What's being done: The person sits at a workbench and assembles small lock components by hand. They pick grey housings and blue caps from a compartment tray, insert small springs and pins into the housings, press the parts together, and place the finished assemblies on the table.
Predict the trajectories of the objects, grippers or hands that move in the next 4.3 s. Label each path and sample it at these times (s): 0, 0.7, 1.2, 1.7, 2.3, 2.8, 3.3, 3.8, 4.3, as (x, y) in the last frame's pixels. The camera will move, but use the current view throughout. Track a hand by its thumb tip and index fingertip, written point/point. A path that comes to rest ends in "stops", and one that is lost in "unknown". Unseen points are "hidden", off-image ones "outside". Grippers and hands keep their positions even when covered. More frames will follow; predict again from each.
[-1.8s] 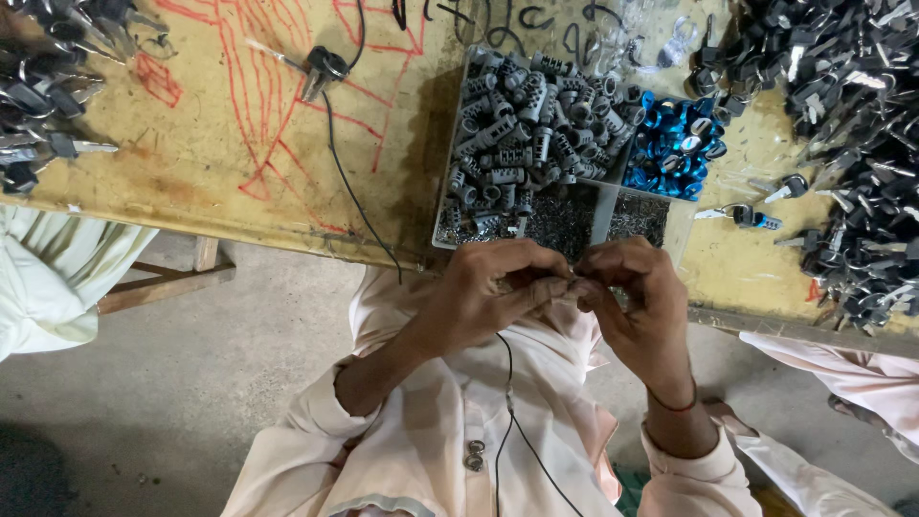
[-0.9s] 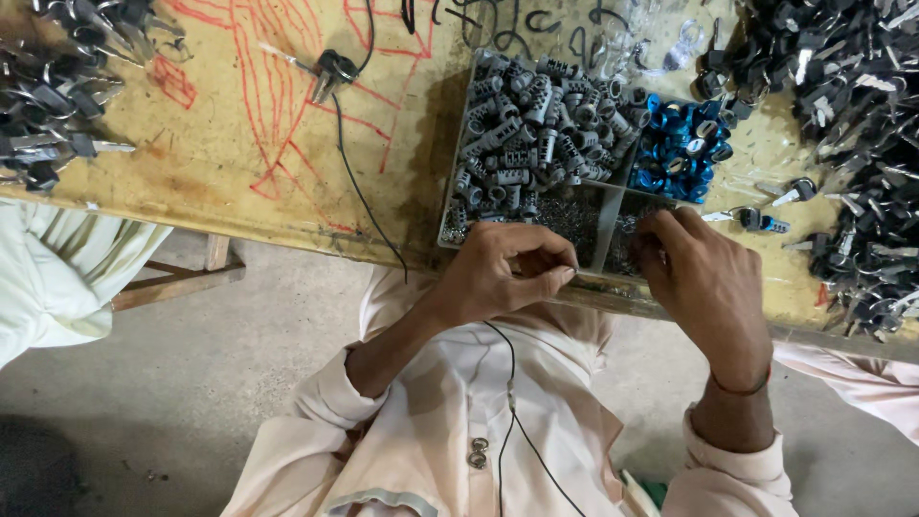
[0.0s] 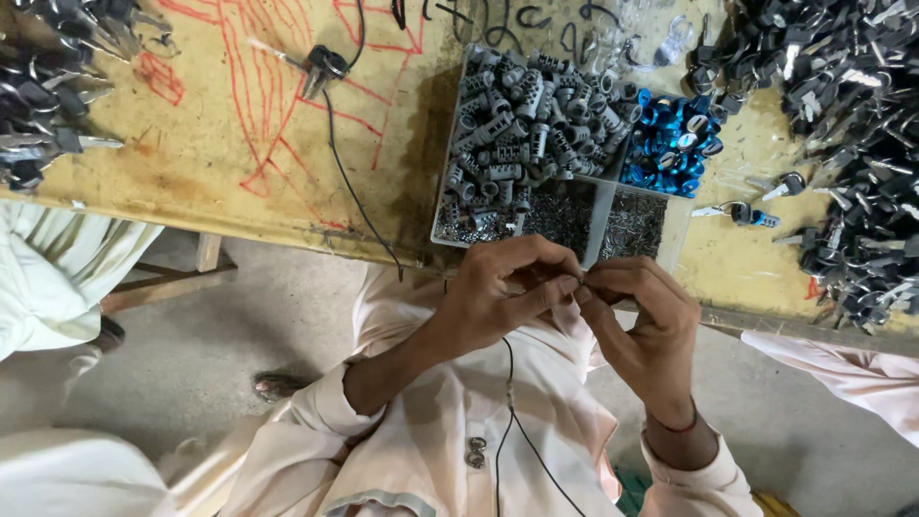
grey lock housing: (580, 283) hidden hidden (572, 277) (571, 291) (568, 289) (564, 287) (562, 277) hidden
left hand: (566, 286)/(570, 273) (550, 272)/(557, 269) (553, 270)/(560, 266) (564, 280)/(554, 279) (560, 298)/(550, 293) (556, 292)/(541, 294) (555, 290)/(537, 292) (556, 292)/(561, 269) (566, 275)/(571, 260)
right hand: (581, 291)/(591, 281) (607, 259)/(612, 243) (640, 203)/(643, 177) (586, 277)/(584, 256) (593, 292)/(583, 276) (585, 292)/(582, 274) (583, 292)/(577, 272) (579, 300)/(575, 269) (662, 113)/(676, 110)

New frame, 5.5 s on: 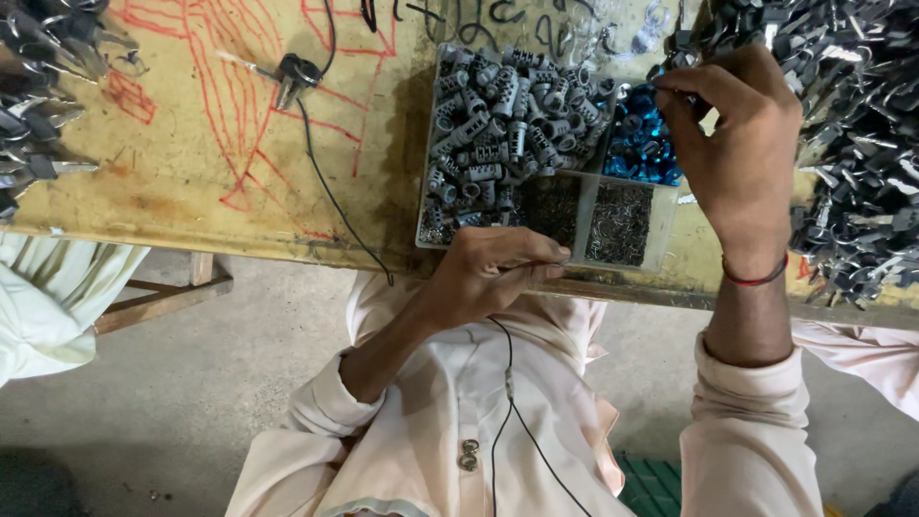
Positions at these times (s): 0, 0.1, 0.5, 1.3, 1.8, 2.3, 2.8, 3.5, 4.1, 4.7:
grey lock housing: hidden hidden hidden (569, 269) (556, 271) (552, 262) (548, 253) (541, 256) (543, 250) (530, 247)
blue lock cap: hidden hidden hidden (592, 267) (595, 268) (577, 261) (560, 255) (554, 258) (556, 252) (543, 250)
black-headed keys with lock cylinder: (728, 197) (728, 197) (728, 197) (728, 197) (728, 197) (728, 197) (728, 197) (728, 197) (738, 202) (745, 209)
left hand: (555, 273)/(558, 257) (554, 274)/(557, 258) (561, 268)/(562, 256) (533, 298)/(560, 274) (542, 302)/(552, 285) (549, 290)/(561, 257) (542, 265)/(559, 240) (547, 269)/(555, 241) (549, 263)/(557, 238) (536, 261)/(545, 235)
right hand: (673, 96)/(671, 83) (637, 108)/(631, 100) (619, 106)/(608, 103) (601, 281)/(591, 251) (606, 269)/(599, 252) (561, 273)/(573, 250) (611, 59)/(608, 25) (782, 140)/(800, 98) (754, 200)/(752, 210) (719, 213)/(736, 181)

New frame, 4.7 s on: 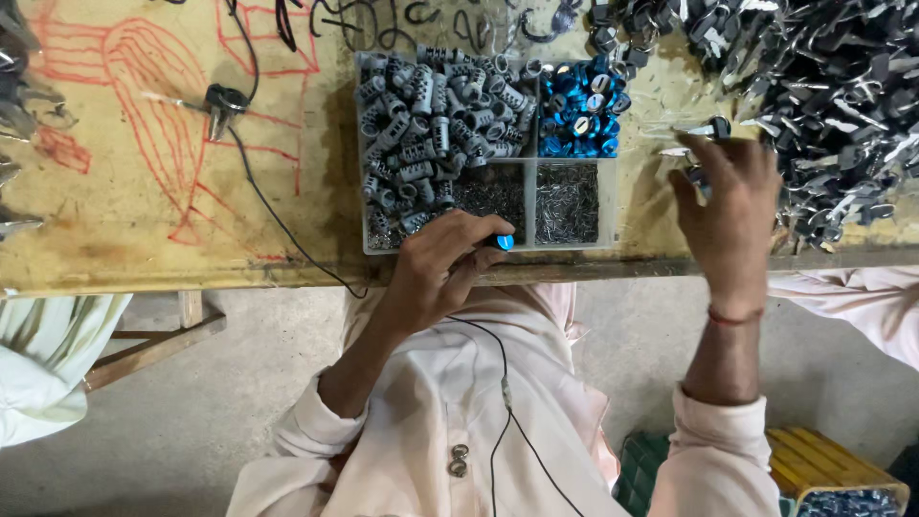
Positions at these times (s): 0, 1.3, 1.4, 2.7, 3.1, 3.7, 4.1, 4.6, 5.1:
black-headed keys with lock cylinder: (698, 172) (548, 295) hidden hidden hidden hidden hidden hidden hidden
grey lock housing: hidden hidden hidden hidden hidden hidden hidden (545, 208) (525, 235)
left hand: (500, 253)/(503, 226) (522, 307)/(531, 285) (522, 314)/(527, 290) (443, 238)/(453, 217) (439, 238)/(448, 226) (442, 245)/(453, 228) (440, 236)/(443, 233) (440, 261)/(457, 228) (504, 246)/(510, 226)
right hand: (678, 180)/(688, 146) (579, 304)/(544, 253) (593, 314)/(537, 259) (519, 219)/(526, 199) (516, 212)/(519, 199) (514, 209)/(522, 197) (517, 212)/(524, 198) (523, 209)/(530, 198) (535, 228)/(540, 224)

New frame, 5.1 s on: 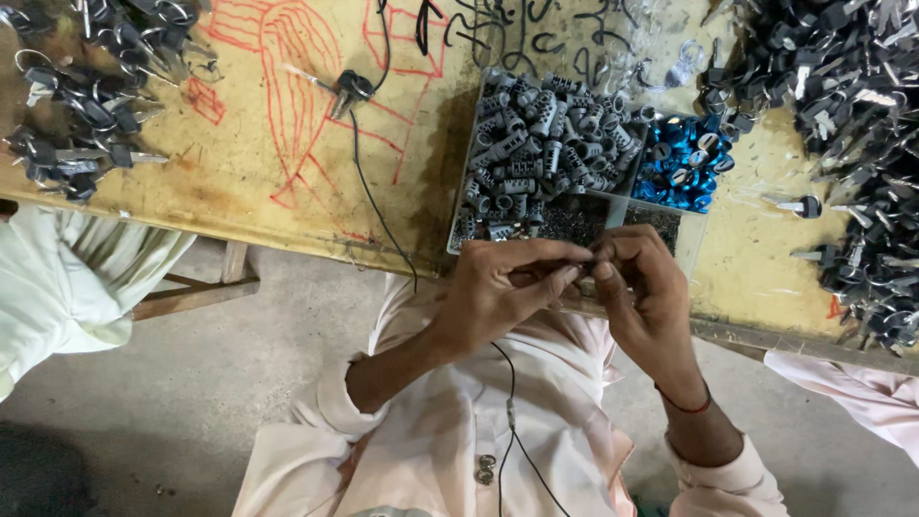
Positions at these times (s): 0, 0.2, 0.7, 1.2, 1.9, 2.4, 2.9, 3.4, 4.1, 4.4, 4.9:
grey lock housing: (590, 267) (591, 269) (596, 272) (602, 274) (610, 287) hidden hidden hidden (599, 292) (598, 290) hidden
left hand: (568, 273)/(579, 255) (579, 268)/(586, 256) (572, 275)/(591, 261) (589, 280)/(590, 268) (595, 285)/(606, 282) (590, 310)/(597, 300) (599, 310)/(603, 302) (599, 305)/(601, 284) (590, 295)/(593, 281) (585, 289)/(592, 281) (578, 284)/(584, 274)
right hand: (600, 263)/(606, 260) (603, 264)/(606, 262) (602, 270)/(600, 268) (611, 267)/(621, 265) (617, 288)/(633, 284) (611, 303)/(624, 281) (614, 304)/(620, 282) (617, 294)/(618, 270) (612, 291)/(618, 266) (610, 281)/(617, 252) (643, 270)/(653, 261)

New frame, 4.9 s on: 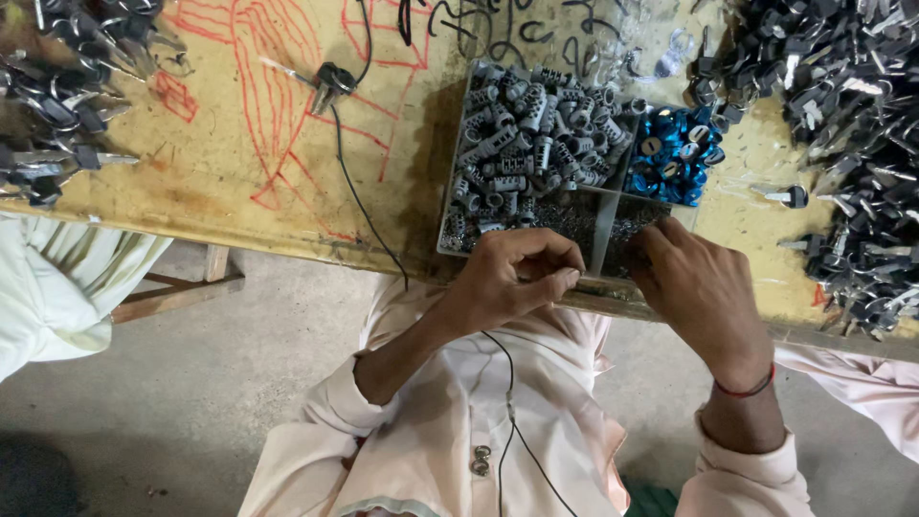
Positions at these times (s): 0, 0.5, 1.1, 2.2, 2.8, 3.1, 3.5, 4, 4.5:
grey lock housing: hidden hidden (586, 275) (592, 289) (636, 271) (629, 270) (605, 296) (597, 285) (590, 275)
left hand: (569, 277)/(575, 267) (573, 288)/(575, 274) (575, 272)/(586, 264) (578, 288)/(591, 286) (623, 265)/(635, 260) (614, 261)/(622, 258) (596, 293)/(605, 289) (577, 285)/(585, 277) (573, 278)/(571, 276)
right hand: (632, 261)/(643, 252) (656, 254)/(660, 243) (601, 283)/(613, 272) (605, 295)/(614, 288) (649, 281)/(658, 267) (642, 279)/(669, 249) (614, 299)/(626, 279) (665, 145)/(663, 124) (611, 271)/(602, 254)

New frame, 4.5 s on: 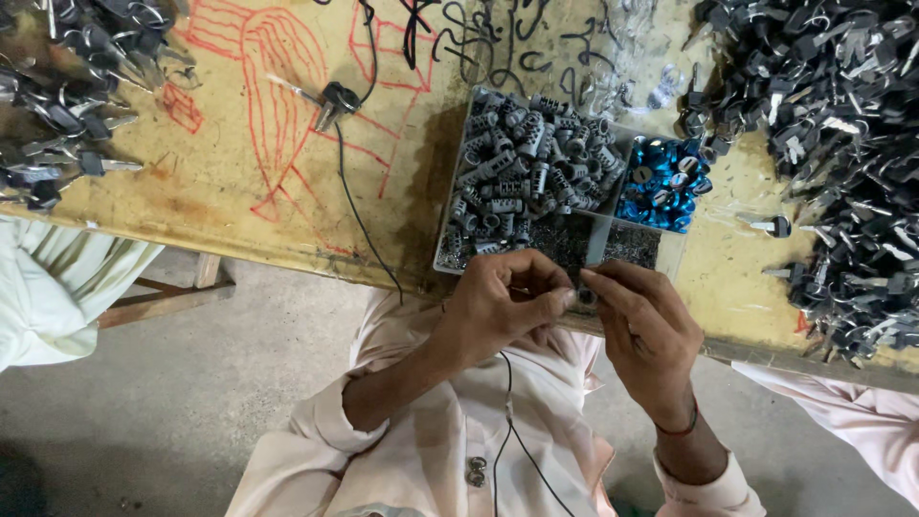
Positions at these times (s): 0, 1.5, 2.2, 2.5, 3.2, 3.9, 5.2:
left hand: (565, 297)/(563, 295) (564, 299)/(572, 286) (555, 330)/(570, 314) (571, 325)/(591, 292) (566, 293)/(593, 272) (575, 297)/(594, 275) (576, 300)/(598, 276)
right hand: (602, 292)/(594, 275) (671, 184)/(680, 185) (592, 301)/(592, 290) (579, 307)/(595, 276) (746, 224)/(761, 195) (750, 248)/(760, 245) (767, 184)/(753, 171)

